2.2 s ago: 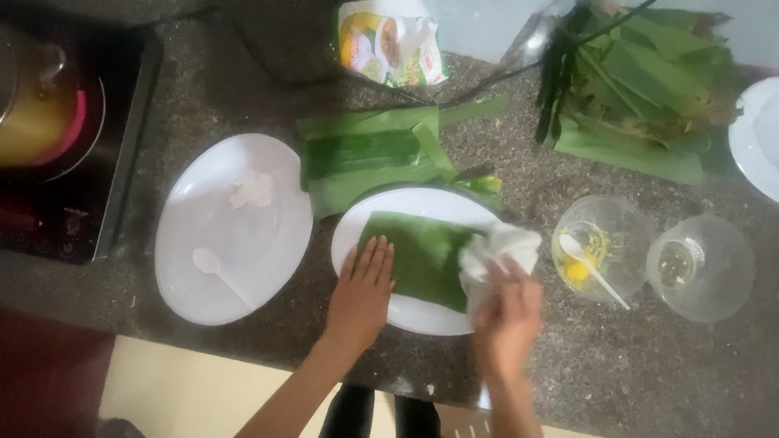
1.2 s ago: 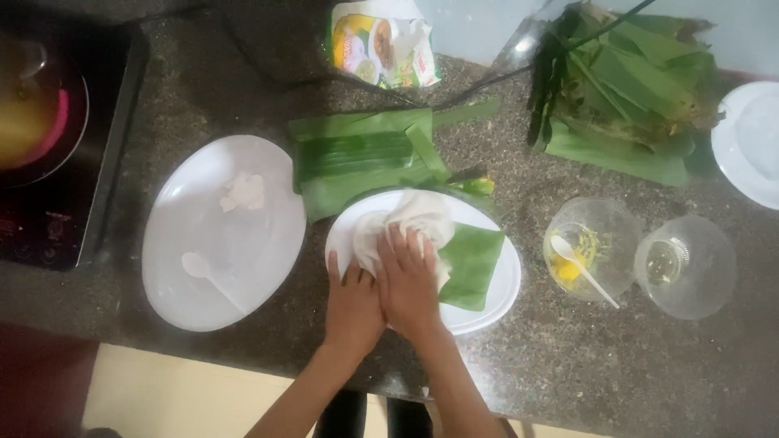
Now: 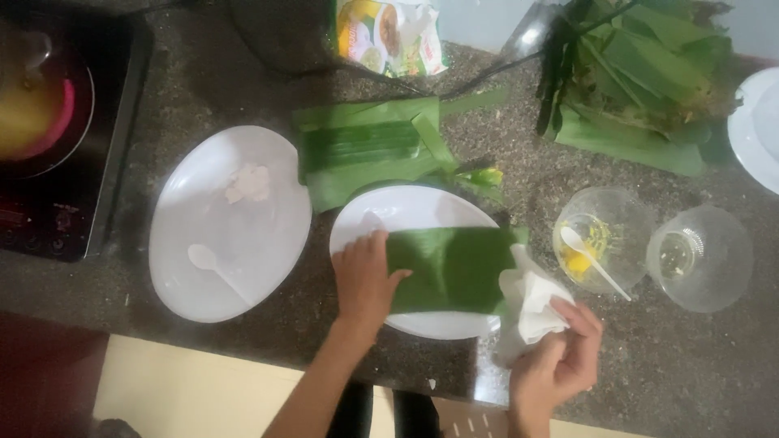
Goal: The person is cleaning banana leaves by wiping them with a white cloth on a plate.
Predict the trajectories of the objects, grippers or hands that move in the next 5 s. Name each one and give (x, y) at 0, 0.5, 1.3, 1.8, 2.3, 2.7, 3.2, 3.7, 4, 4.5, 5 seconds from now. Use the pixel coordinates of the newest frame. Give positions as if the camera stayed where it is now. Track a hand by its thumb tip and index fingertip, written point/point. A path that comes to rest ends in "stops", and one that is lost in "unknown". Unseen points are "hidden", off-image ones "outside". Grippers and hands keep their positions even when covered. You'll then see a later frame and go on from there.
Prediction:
white cloth: (531, 304) (539, 321) (552, 323) (521, 336) (499, 299) (493, 283) (486, 234) (418, 241) (448, 244) (447, 254) (496, 266)
rectangular banana leaf piece: (450, 270) (449, 285) (332, 142) (361, 170) (428, 287) (431, 267) (422, 271) (464, 260) (424, 273) stops
left hand: (412, 272)/(385, 255) (411, 268)/(401, 230) (357, 238)/(353, 208) (363, 246)/(383, 234) (365, 301)/(377, 280) (391, 292)/(397, 262) (393, 281)/(404, 255) (390, 283)/(396, 260) (390, 286)/(396, 262) (394, 291)/(394, 262) (400, 290)/(397, 254)
right hand: (558, 336)/(554, 307) (563, 353)/(559, 324) (576, 358)/(577, 329) (544, 349)/(537, 319) (515, 306)/(520, 279) (505, 306)/(525, 293) (459, 269)/(460, 241) (422, 288)/(414, 254) (441, 288)/(434, 259) (445, 290)/(437, 261) (520, 301)/(509, 281)

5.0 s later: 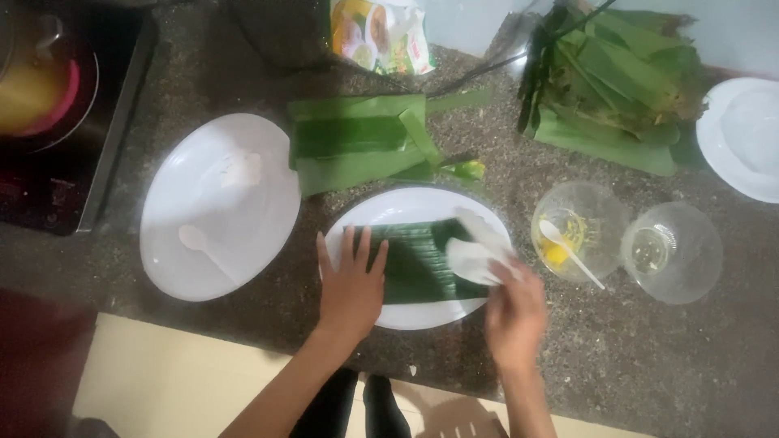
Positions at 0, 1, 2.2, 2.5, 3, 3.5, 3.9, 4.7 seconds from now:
white cloth: (480, 253) (517, 345) (495, 258) (509, 337) (470, 299) (423, 242) (429, 241) (426, 234)
rectangular banana leaf piece: (416, 260) (452, 240) (430, 256) (436, 258) (399, 221) (373, 145) (358, 147) (358, 147)
narrow banana leaf strip with yellowish tip: (456, 168) (456, 168) (456, 168) (456, 168) (456, 168) (456, 168) (460, 164) (401, 130)
left hand: (387, 276)/(385, 241) (392, 268)/(404, 261) (395, 284)/(386, 246) (407, 264)/(397, 218) (366, 209)/(365, 212) (338, 151)/(340, 122) (440, 175)/(450, 157) (398, 104)/(396, 115)
right hand: (502, 288)/(491, 268) (549, 373)/(542, 345) (501, 280)/(494, 267) (542, 348)/(531, 326) (497, 302)/(484, 283) (420, 245)/(427, 237) (423, 245)/(435, 239) (425, 236)/(434, 230)

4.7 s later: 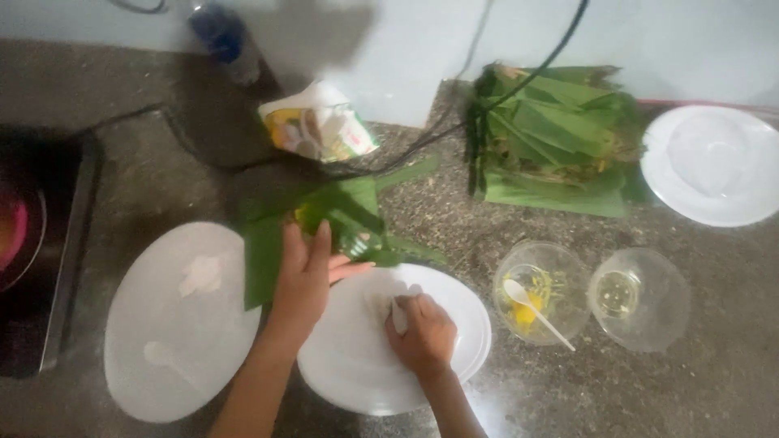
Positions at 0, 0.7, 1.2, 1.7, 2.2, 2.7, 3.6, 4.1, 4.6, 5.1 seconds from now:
white cloth: (392, 310) (433, 367) (390, 330) (439, 327) (400, 326) (435, 328) (426, 342) (426, 342) (426, 342) (425, 316)
narrow banana leaf strip with yellowish tip: (341, 234) (378, 328) (355, 333) (376, 330) (363, 331) (363, 319) (334, 336) (326, 337) (290, 365) (354, 339)
left hand: (326, 224)/(330, 226) (373, 323)/(371, 321) (356, 333)/(344, 319) (358, 326)/(344, 324) (362, 325)/(349, 324) (335, 323)/(325, 321) (331, 338)/(317, 335) (321, 339)/(308, 333) (299, 368)/(288, 345) (324, 345)/(318, 323)
right hand: (391, 312)/(400, 302) (439, 361)/(444, 348) (392, 351)/(380, 325) (436, 334)/(429, 324) (405, 347)/(401, 331) (436, 344)/(434, 325) (352, 356)/(358, 342) (353, 429)/(352, 435) outside (416, 355)/(425, 312)

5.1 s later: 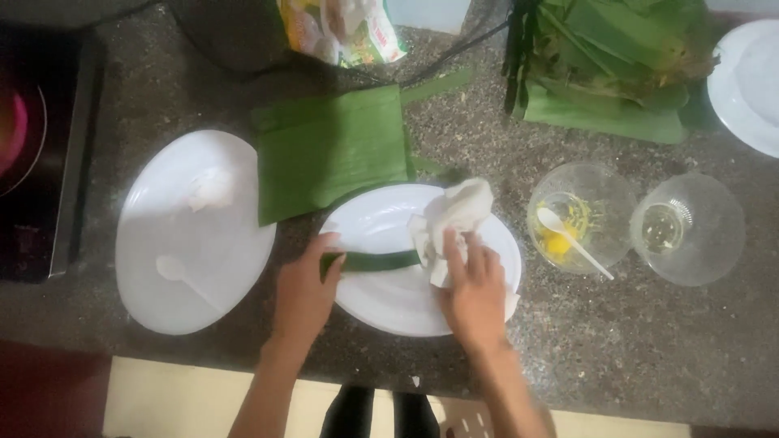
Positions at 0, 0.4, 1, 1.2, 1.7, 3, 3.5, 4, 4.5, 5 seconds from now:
white cloth: (453, 229) (555, 289) (420, 254) (423, 253) (457, 261) (428, 240) (452, 244) (517, 286) (462, 264) (473, 272)
narrow banana leaf strip with yellowish tip: (371, 260) (395, 264) (379, 254) (337, 241) (378, 257) (376, 253) (405, 253) (428, 248) (404, 257) (417, 263)
left hand: (341, 260)/(335, 238) (365, 263)/(365, 244) (370, 251)/(356, 237) (312, 245)/(291, 233) (417, 291)/(410, 253) (390, 302)/(387, 258) (390, 298)/(386, 256) (386, 255)/(382, 256) (381, 273)/(385, 258) (389, 281)/(397, 275)
right hand: (438, 278)/(451, 231) (563, 322)/(579, 313) (446, 283)/(427, 264) (439, 278)/(434, 255) (481, 289)/(482, 263) (406, 289)/(435, 260) (487, 287)/(458, 259) (539, 331)/(528, 294) (499, 297)/(475, 272) (494, 308)/(478, 281)

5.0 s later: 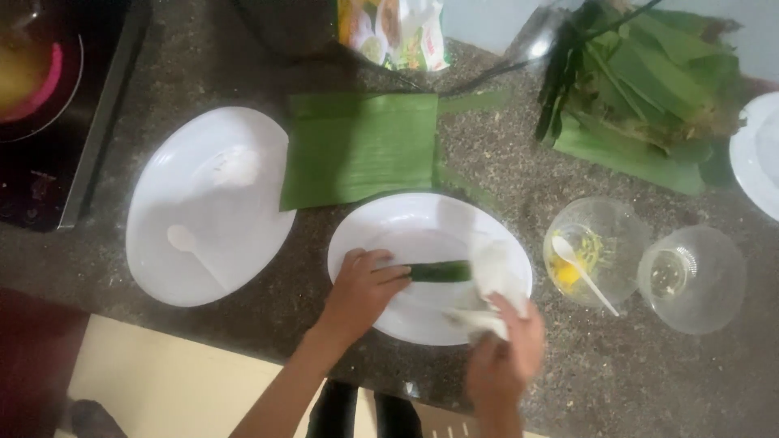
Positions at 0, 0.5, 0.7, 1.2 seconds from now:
white cloth: (493, 290) (446, 245) (466, 249) (542, 283)
narrow banana leaf strip with yellowish tip: (428, 271) (404, 262) stops
left hand: (398, 284)/(408, 280) (387, 311)/(402, 279) (379, 309)/(396, 276) (439, 265)/(423, 262)
right hand: (502, 327)/(491, 298) (442, 283)/(431, 260) (475, 284)/(468, 256) (547, 322)/(548, 294)

